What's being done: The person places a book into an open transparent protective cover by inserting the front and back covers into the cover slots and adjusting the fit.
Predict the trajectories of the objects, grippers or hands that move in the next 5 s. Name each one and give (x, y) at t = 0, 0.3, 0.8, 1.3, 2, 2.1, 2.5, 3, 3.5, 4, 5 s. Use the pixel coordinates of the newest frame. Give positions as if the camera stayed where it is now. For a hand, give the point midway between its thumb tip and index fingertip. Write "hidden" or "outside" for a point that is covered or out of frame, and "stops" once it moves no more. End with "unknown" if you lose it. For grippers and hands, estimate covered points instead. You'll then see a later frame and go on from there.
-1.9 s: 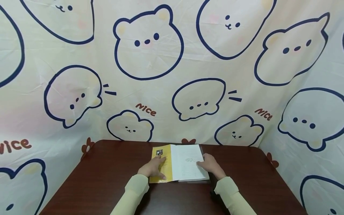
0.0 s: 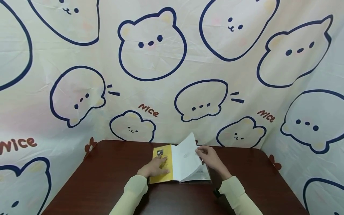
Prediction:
left hand: (165, 164) (164, 162) (171, 151) (173, 145) (167, 145) (166, 145) (161, 149) (154, 154) (150, 161) (151, 165) (170, 157)
right hand: (192, 151) (187, 149) (181, 149) (174, 154) (186, 147) (187, 148) (188, 156) (187, 159) (187, 160) (186, 160) (184, 156)

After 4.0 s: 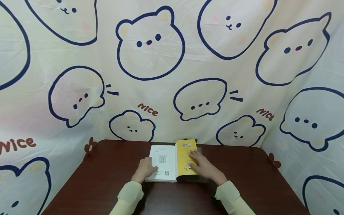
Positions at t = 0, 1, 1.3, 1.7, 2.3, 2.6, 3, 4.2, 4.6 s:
yellow paperback book: (174, 162) (173, 161) (171, 161) (170, 161) (168, 160) (167, 161) stops
transparent plastic book cover: (196, 178) (196, 178) (196, 178) (196, 178) (196, 178) (197, 162) hidden (197, 161) (197, 161)
left hand: (151, 164) (169, 156) (181, 154) (183, 148) (184, 153) (184, 156) (184, 157) (181, 160) (180, 162)
right hand: (186, 159) (183, 155) (182, 151) (182, 146) (189, 155) (189, 164) unknown

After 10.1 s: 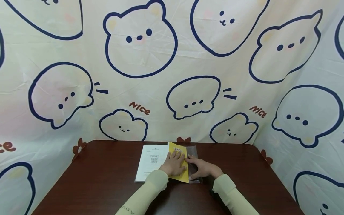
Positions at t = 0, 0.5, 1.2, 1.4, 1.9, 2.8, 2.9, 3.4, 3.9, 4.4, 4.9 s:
transparent plastic book cover: (192, 165) (193, 158) (193, 166) (193, 165) (194, 165) (195, 164) stops
left hand: (181, 161) (180, 160) (169, 165) (168, 166) (170, 166) (172, 167) (173, 168) (173, 168) (169, 163) (170, 164) unknown

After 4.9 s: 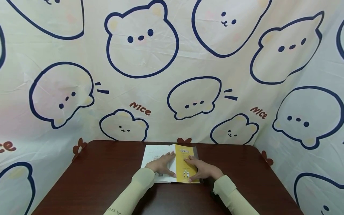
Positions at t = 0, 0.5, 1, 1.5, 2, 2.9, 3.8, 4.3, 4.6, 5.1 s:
yellow paperback book: (171, 163) (172, 164) (173, 164) (175, 164) (175, 164) (174, 164) (173, 162) (164, 163) (162, 164) (160, 163)
transparent plastic book cover: (196, 163) (196, 161) (194, 162) (192, 163) (191, 164) (191, 163) (187, 158) (178, 159) (171, 161) (161, 159)

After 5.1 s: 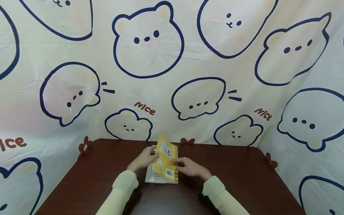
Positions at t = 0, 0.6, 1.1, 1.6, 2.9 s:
yellow paperback book: (163, 162) (162, 163) (162, 163) (169, 163) (184, 163)
transparent plastic book cover: (165, 159) (163, 162) (162, 163) (169, 163) (184, 163)
left hand: (157, 150) (149, 163) (154, 162) (164, 165) (179, 167)
right hand: (168, 164) (169, 167) (165, 168) (169, 168) (184, 167)

